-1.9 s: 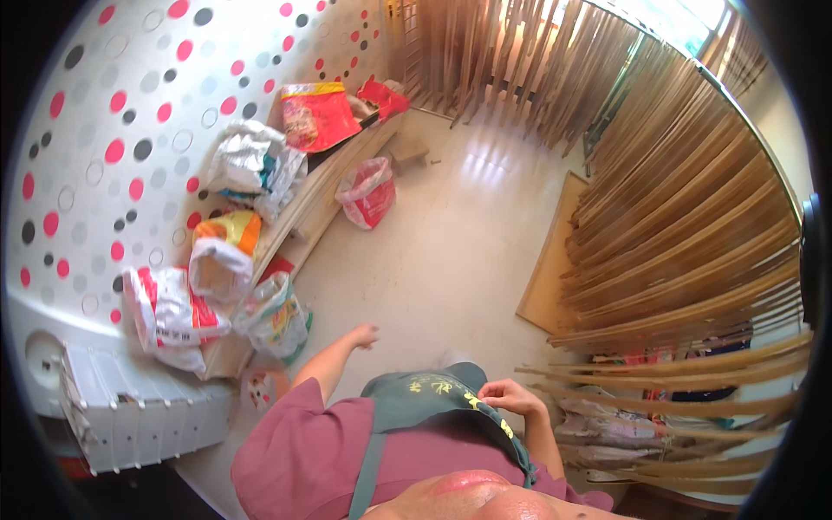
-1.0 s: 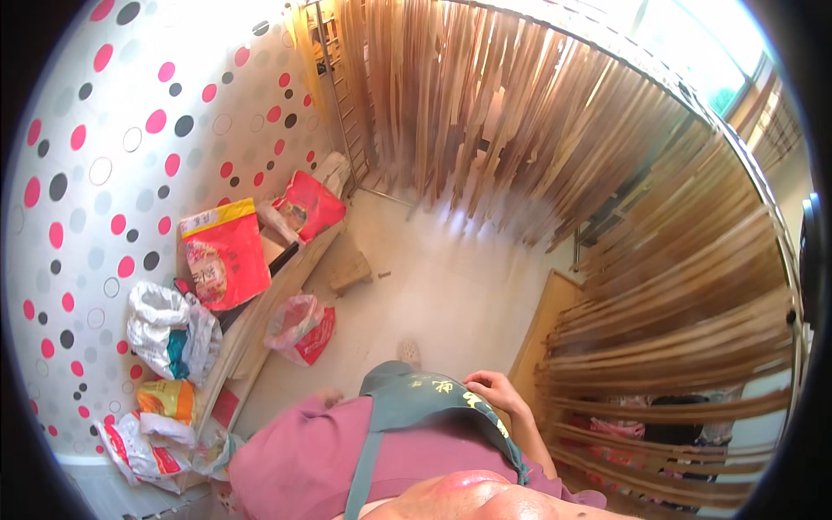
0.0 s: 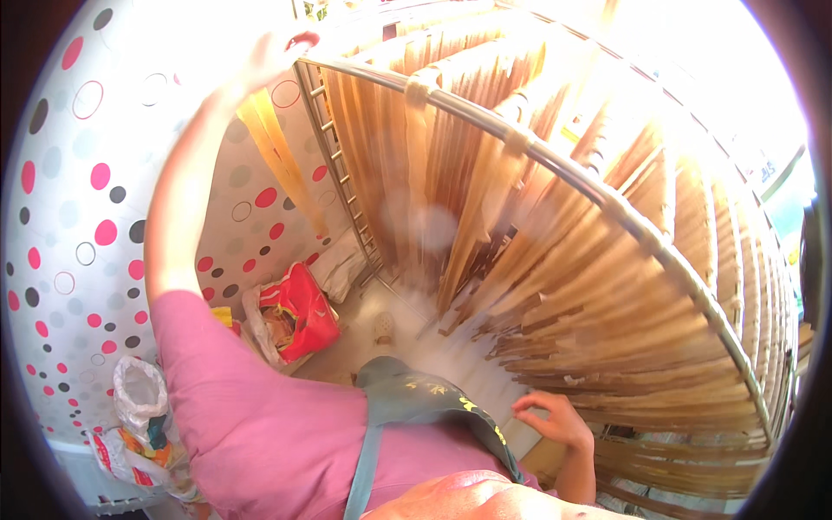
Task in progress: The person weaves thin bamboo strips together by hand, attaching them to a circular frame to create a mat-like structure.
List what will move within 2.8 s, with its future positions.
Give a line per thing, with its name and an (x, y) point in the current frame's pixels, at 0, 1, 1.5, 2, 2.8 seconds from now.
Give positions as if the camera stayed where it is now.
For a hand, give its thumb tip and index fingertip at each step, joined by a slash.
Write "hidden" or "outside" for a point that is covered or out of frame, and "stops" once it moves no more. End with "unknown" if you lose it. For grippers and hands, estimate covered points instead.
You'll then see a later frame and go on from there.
long flat tan strip: hidden (363, 19) (354, 17) (364, 13) (354, 2)
left hand: (310, 39)/(313, 44) outside outside outside outside
right hand: (520, 416)/(517, 408) (410, 6)/outside outside outside outside

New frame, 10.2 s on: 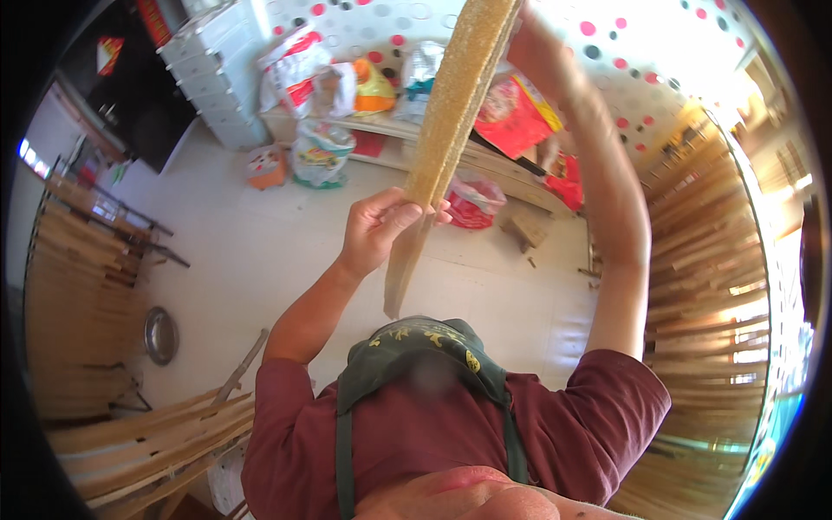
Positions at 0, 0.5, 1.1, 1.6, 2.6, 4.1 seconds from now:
long flat tan strip: (439, 130) (210, 143) (113, 169) (78, 234) (70, 333) (74, 433)
long flat tan strip: (464, 120) (239, 127) (147, 164) (134, 131) (78, 228) (78, 406)
left hand: (432, 208)/(445, 211) (236, 204)/(246, 198) (162, 178)/(168, 172) (115, 223)/(116, 216) (88, 310)/(88, 306) (76, 416)/(77, 414)
right hand: (547, 16)/(513, 18) (271, 243)/(263, 239) (206, 181)/(199, 189) (169, 154)/(166, 167) (90, 226)/(87, 233) (69, 386)/(72, 392)

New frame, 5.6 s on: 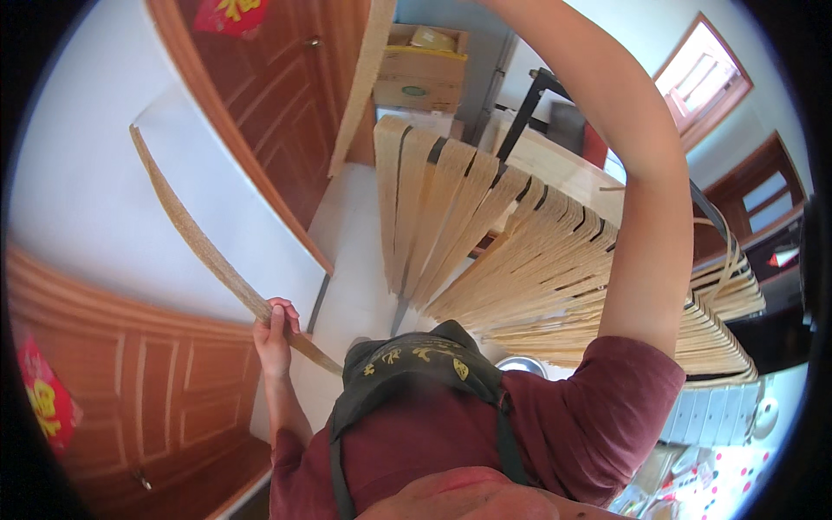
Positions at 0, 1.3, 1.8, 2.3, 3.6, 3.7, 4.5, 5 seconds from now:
long flat tan strip: (214, 260) (309, 137) (317, 118) (344, 86) (479, 369) (482, 382) (467, 423) (473, 391)
long flat tan strip: (364, 75) (623, 179) (625, 204) stops
left hand: (277, 307)/(288, 305) (329, 200)/(337, 205) (328, 182)/(339, 184) (338, 203)/(354, 214) (421, 358)/(445, 361) (428, 371)/(452, 374) (429, 404)/(453, 415) (439, 386)/(459, 382)
right hand: outside (638, 137)/(644, 145) (655, 109)/(663, 103) (326, 33)/(339, 31) (429, 386)/(442, 376) (435, 397)/(449, 389) (435, 433)/(443, 432) (438, 405)/(448, 405)

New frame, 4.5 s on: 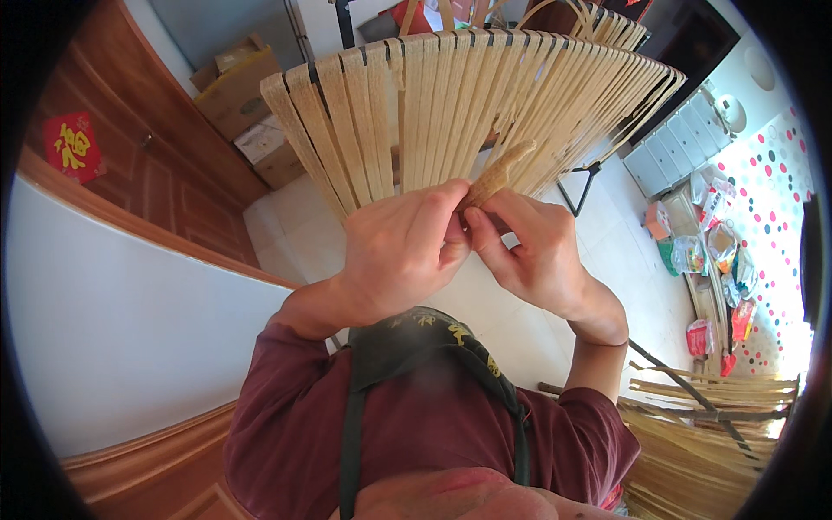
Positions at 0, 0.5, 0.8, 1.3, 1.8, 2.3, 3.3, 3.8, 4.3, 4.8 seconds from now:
long flat tan strip: (481, 188) (462, 171) (463, 168) (464, 178) (485, 171) (483, 181) (485, 176) (481, 173) (482, 183) (476, 192)
left hand: (447, 213)/(465, 187) (438, 193)/(443, 164) (448, 191)/(453, 160) (453, 192)/(459, 162) (461, 210)/(474, 169) (456, 210)/(480, 165) (461, 195)/(478, 166) (464, 196)/(475, 162) (467, 196)/(481, 173) (469, 205)/(474, 179)
right hand: (472, 222)/(475, 214) (454, 212)/(459, 203) (451, 211)/(465, 196) (453, 215)/(466, 191) (493, 195)/(500, 187) (483, 211)/(486, 196) (482, 208)/(480, 194) (487, 197)/(482, 196) (484, 207)/(484, 202) (488, 209)/(490, 206)

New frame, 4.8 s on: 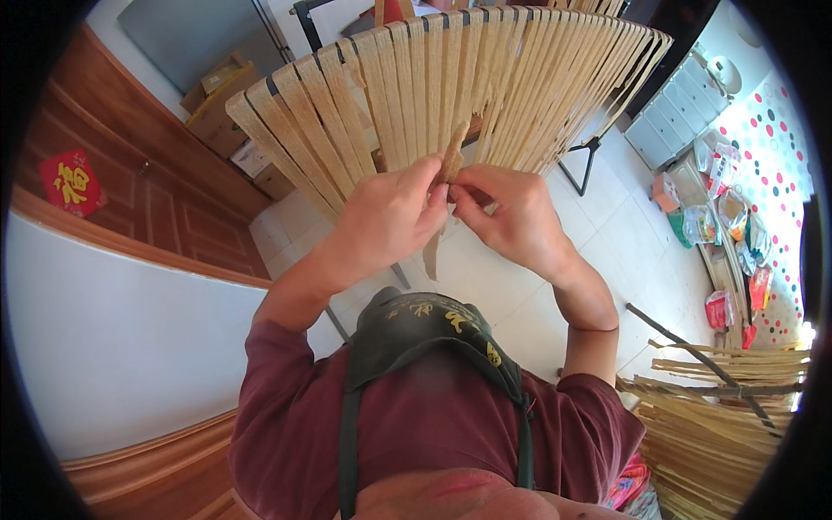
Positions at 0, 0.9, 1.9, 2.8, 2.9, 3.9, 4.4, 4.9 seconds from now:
long flat tan strip: (446, 179) (450, 185) (439, 236) (435, 258) (435, 257) (436, 233) (443, 222) (444, 226)
left hand: (440, 193)/(441, 166) (448, 193)/(446, 177) (445, 192)/(451, 170) (457, 193)/(458, 178) (457, 192)/(459, 173) (445, 183)/(449, 171) (443, 175)/(447, 161) (451, 194)/(451, 165)
right hand: (460, 195)/(462, 192) (468, 195)/(468, 182) (463, 195)/(465, 188) (463, 190)/(470, 184) (465, 192)/(471, 185) (457, 189)/(469, 183) (458, 186)/(463, 174) (469, 177)/(477, 171)

